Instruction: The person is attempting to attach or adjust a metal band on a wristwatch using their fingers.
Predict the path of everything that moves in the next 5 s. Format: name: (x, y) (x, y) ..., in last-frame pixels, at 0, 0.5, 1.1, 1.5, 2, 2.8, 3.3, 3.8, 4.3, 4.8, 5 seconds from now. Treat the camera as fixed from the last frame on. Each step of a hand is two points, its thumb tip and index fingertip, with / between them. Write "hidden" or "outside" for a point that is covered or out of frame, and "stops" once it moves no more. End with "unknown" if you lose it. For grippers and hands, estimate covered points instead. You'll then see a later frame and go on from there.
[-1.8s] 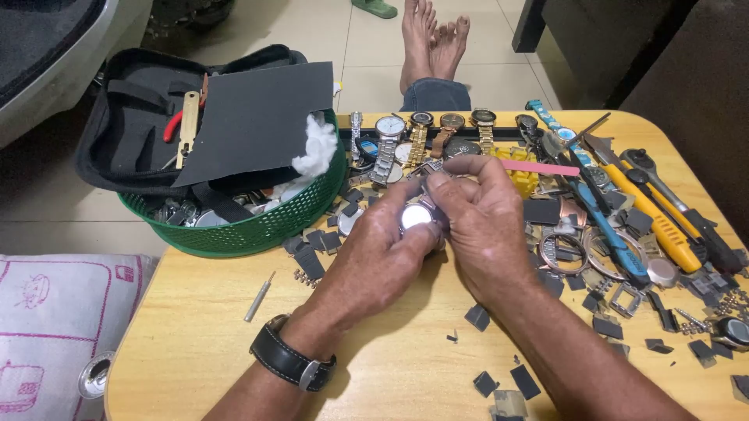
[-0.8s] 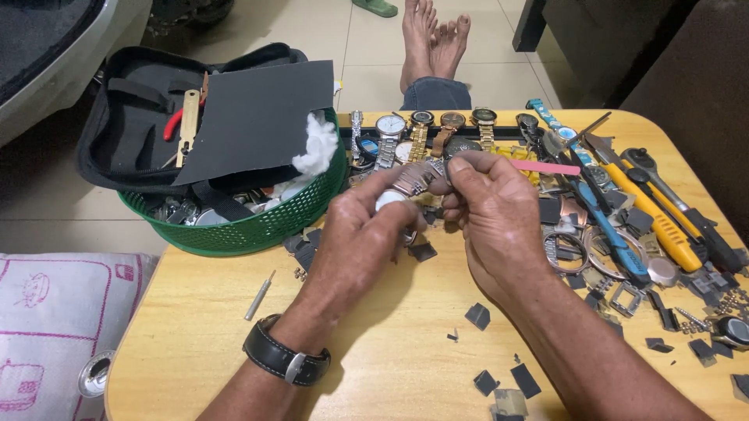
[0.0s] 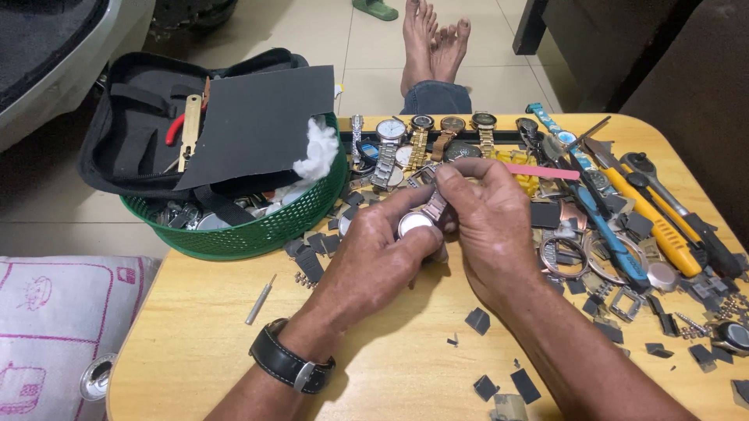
rose-gold wristwatch with metal link band: (420, 220) (422, 226) (415, 207) (388, 196) (405, 175) (415, 183) (405, 196) (418, 194) (431, 201) (443, 212) (429, 211)
left hand: (430, 237)/(442, 196) (432, 242)/(439, 196) (421, 225)/(431, 182) (384, 176)/(396, 146) (408, 183)/(382, 126) (408, 187)/(408, 174) (421, 194)/(415, 207) (429, 196)/(424, 190) (436, 212)/(438, 180) (448, 224)/(450, 204) (432, 216)/(433, 217)
right hand: (445, 179)/(449, 163) (459, 172)/(461, 162) (479, 160)/(482, 157) (468, 165)/(468, 164) (446, 185)/(438, 164) (453, 185)/(451, 167) (465, 175)/(465, 160) (458, 183)/(451, 181) (458, 185)/(457, 170) (464, 171)/(465, 164) (456, 182)/(458, 158)

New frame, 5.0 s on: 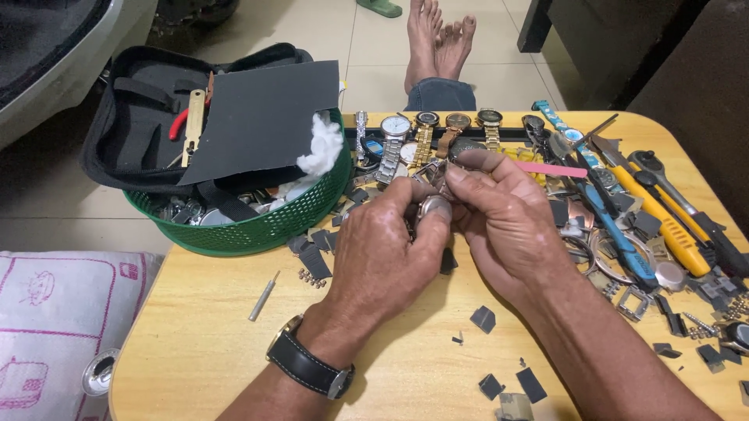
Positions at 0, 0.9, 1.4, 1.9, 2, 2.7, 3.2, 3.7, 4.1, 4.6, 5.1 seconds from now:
rose-gold wristwatch with metal link band: (433, 207) (423, 207) (426, 211) (431, 214) (428, 215) (420, 210) (409, 207) (417, 207) (417, 207) (421, 215) (419, 215)
left hand: (436, 212)/(437, 213) (436, 221)/(434, 197) (439, 227)/(444, 201) (436, 234)/(446, 203) (432, 231)/(443, 206) (430, 226)/(442, 203) (425, 220)/(435, 187) (429, 224)/(420, 177) (425, 223)/(427, 178) (427, 230)/(435, 202) (425, 224)/(440, 213)
right hand: (461, 178)/(462, 154) (438, 190)/(440, 152) (447, 181)/(451, 154) (461, 167)/(456, 157) (463, 168)/(458, 157) (478, 158)/(466, 158) (427, 192)/(424, 174) (434, 192)/(435, 160) (439, 185)/(442, 164) (459, 173)/(462, 156) (465, 166)/(463, 156)

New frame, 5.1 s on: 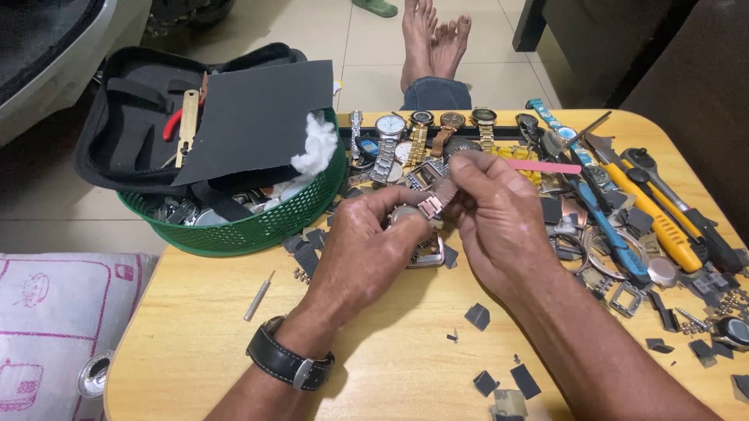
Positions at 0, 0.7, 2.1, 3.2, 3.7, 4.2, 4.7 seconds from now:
left hand: (420, 221)/(435, 211) (410, 213)/(424, 196) (436, 227)/(439, 186) (434, 230)/(432, 187) (430, 232)/(427, 188) (432, 238)/(438, 199) (425, 229)/(434, 199)
right hand: (460, 163)/(458, 153) (465, 163)/(463, 156) (430, 186)/(434, 165) (431, 187)/(432, 167) (441, 182)/(450, 162) (463, 166)/(469, 154) (451, 172)/(465, 151)

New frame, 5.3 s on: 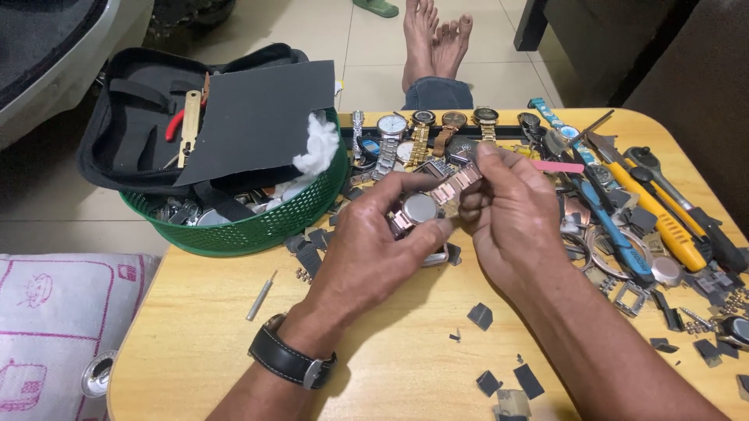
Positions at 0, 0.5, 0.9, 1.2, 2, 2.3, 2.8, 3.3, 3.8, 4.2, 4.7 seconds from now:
rose-gold wristwatch with metal link band: (424, 206) (411, 194) (420, 201) (437, 222) (409, 218) (417, 208) (421, 205) (417, 215) (419, 216) (414, 214) (417, 210)
left hand: (441, 230)/(437, 185) (400, 176)/(424, 214) (428, 199)/(445, 193) (442, 227)/(446, 177) (412, 196)/(419, 194) (424, 212)/(432, 168) (430, 215)/(433, 170) (429, 223)/(428, 175) (437, 223)/(444, 185) (431, 222)/(438, 186) (424, 223)/(425, 184)
right hand: (485, 150)/(483, 152) (462, 160)/(461, 161) (438, 171)/(440, 171) (446, 171)/(454, 162) (425, 196)/(418, 175) (440, 185)/(439, 157) (448, 178)/(447, 153) (447, 177)/(453, 157) (463, 165)/(458, 153) (459, 169)/(457, 154) (458, 176)/(458, 148)

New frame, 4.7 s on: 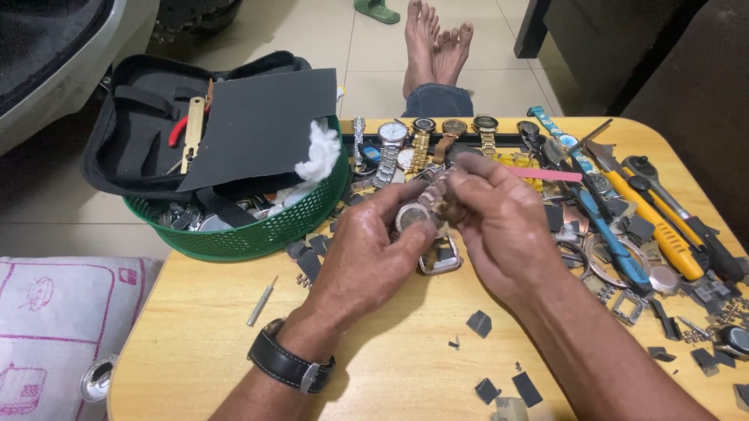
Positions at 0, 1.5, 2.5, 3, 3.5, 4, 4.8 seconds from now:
rose-gold wristwatch with metal link band: (418, 215) (418, 208) (424, 211) (432, 221) (427, 219) (420, 219) (414, 199)
left hand: (425, 229)/(426, 190) (427, 223)/(418, 173) (432, 228)/(434, 183) (441, 235)/(441, 184) (437, 235)/(441, 186) (428, 233)/(438, 206) (423, 220)/(418, 166)
right hand: (459, 182)/(459, 155) (442, 191)/(447, 158) (452, 182)/(449, 165) (461, 174)/(456, 159) (464, 177)/(457, 160) (466, 177)/(460, 160) (441, 184)/(440, 175)

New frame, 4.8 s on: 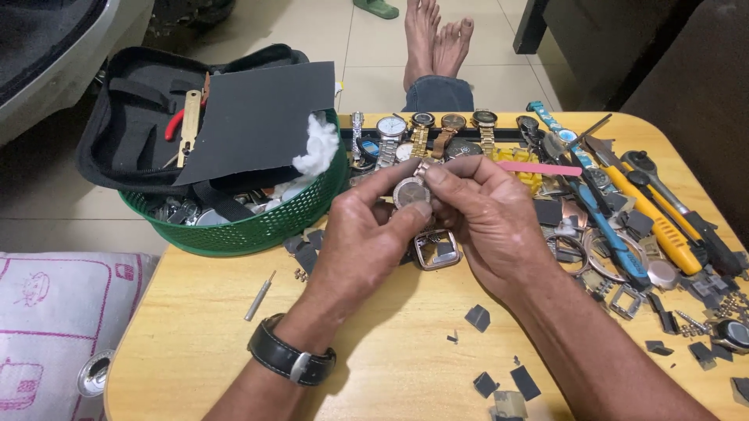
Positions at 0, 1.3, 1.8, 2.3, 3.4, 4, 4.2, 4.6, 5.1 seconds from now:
rose-gold wristwatch with metal link band: (412, 194) (426, 210) (425, 211) (397, 211) (404, 212) (395, 183) (388, 179) (410, 178) (418, 176)
left hand: (421, 214)/(416, 161) (425, 234)/(435, 186) (436, 225)/(438, 185) (426, 205)/(423, 202) (431, 215)/(427, 198) (410, 195)/(401, 158) (396, 189)/(387, 144) (413, 207)/(399, 152) (416, 205)/(416, 167)
right hand: (439, 178)/(438, 169) (450, 170)/(451, 165) (457, 165)/(452, 162) (439, 180)/(440, 167) (451, 181)/(448, 154) (452, 174)/(451, 158) (454, 168)/(454, 158) (438, 181)/(435, 170) (443, 175)/(441, 172)

